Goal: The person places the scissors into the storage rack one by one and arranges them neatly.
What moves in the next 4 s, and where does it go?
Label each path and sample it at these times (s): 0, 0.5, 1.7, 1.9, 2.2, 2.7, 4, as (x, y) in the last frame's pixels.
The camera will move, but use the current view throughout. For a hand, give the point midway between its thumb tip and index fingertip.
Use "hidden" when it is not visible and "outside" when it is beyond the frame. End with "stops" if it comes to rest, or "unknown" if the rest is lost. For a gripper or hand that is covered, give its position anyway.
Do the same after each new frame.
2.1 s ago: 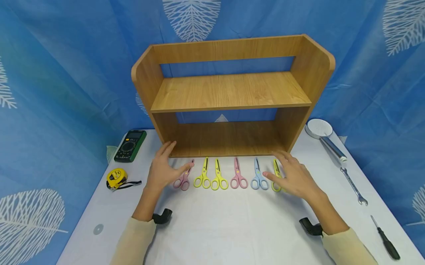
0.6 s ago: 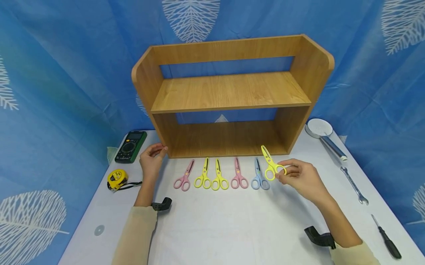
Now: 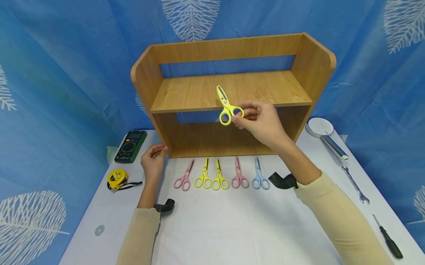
yellow scissors: (228, 108) (191, 92) (176, 95) stops
blue scissors: (260, 176) (260, 176) (260, 176) (260, 176) (260, 176) (260, 176) (237, 109)
right hand: (236, 113) (194, 92) (217, 106) (236, 124) (256, 153) (265, 180) (244, 115)

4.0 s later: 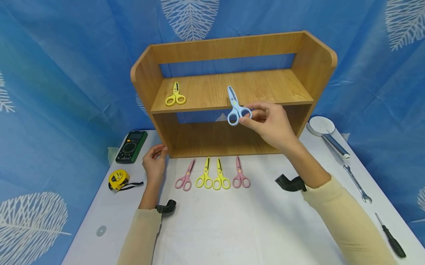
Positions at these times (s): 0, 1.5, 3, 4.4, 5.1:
blue scissors: (237, 109) (198, 93) stops
pink scissors: (240, 175) (240, 175) (240, 175) (230, 89) (219, 91)
right hand: (244, 114) (222, 104) (245, 184) (237, 92) (224, 93)

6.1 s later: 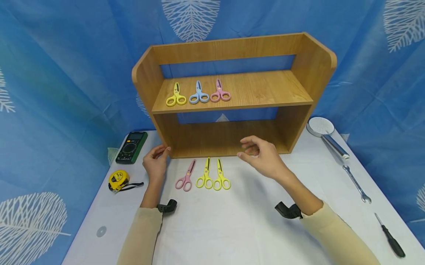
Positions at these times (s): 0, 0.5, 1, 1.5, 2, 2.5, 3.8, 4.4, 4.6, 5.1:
yellow scissors: (220, 177) (220, 177) (221, 177) (228, 171) (247, 110) (247, 89) (242, 90) stops
right hand: (241, 149) (229, 179) (226, 185) (234, 176) (255, 116) (252, 89) (234, 140) (210, 183) (209, 186) (215, 179)

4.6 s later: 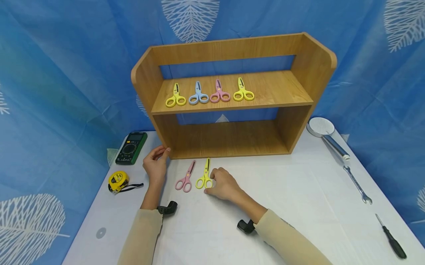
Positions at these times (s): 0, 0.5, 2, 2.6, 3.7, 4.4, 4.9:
yellow scissors: (206, 176) (210, 176) (264, 90) stops
pink scissors: (187, 177) (187, 177) (187, 177) (187, 177) (187, 177) (196, 175) (225, 158)
right hand: (209, 187) (215, 180) (272, 92) (247, 129) (188, 187) (199, 180) (235, 162)

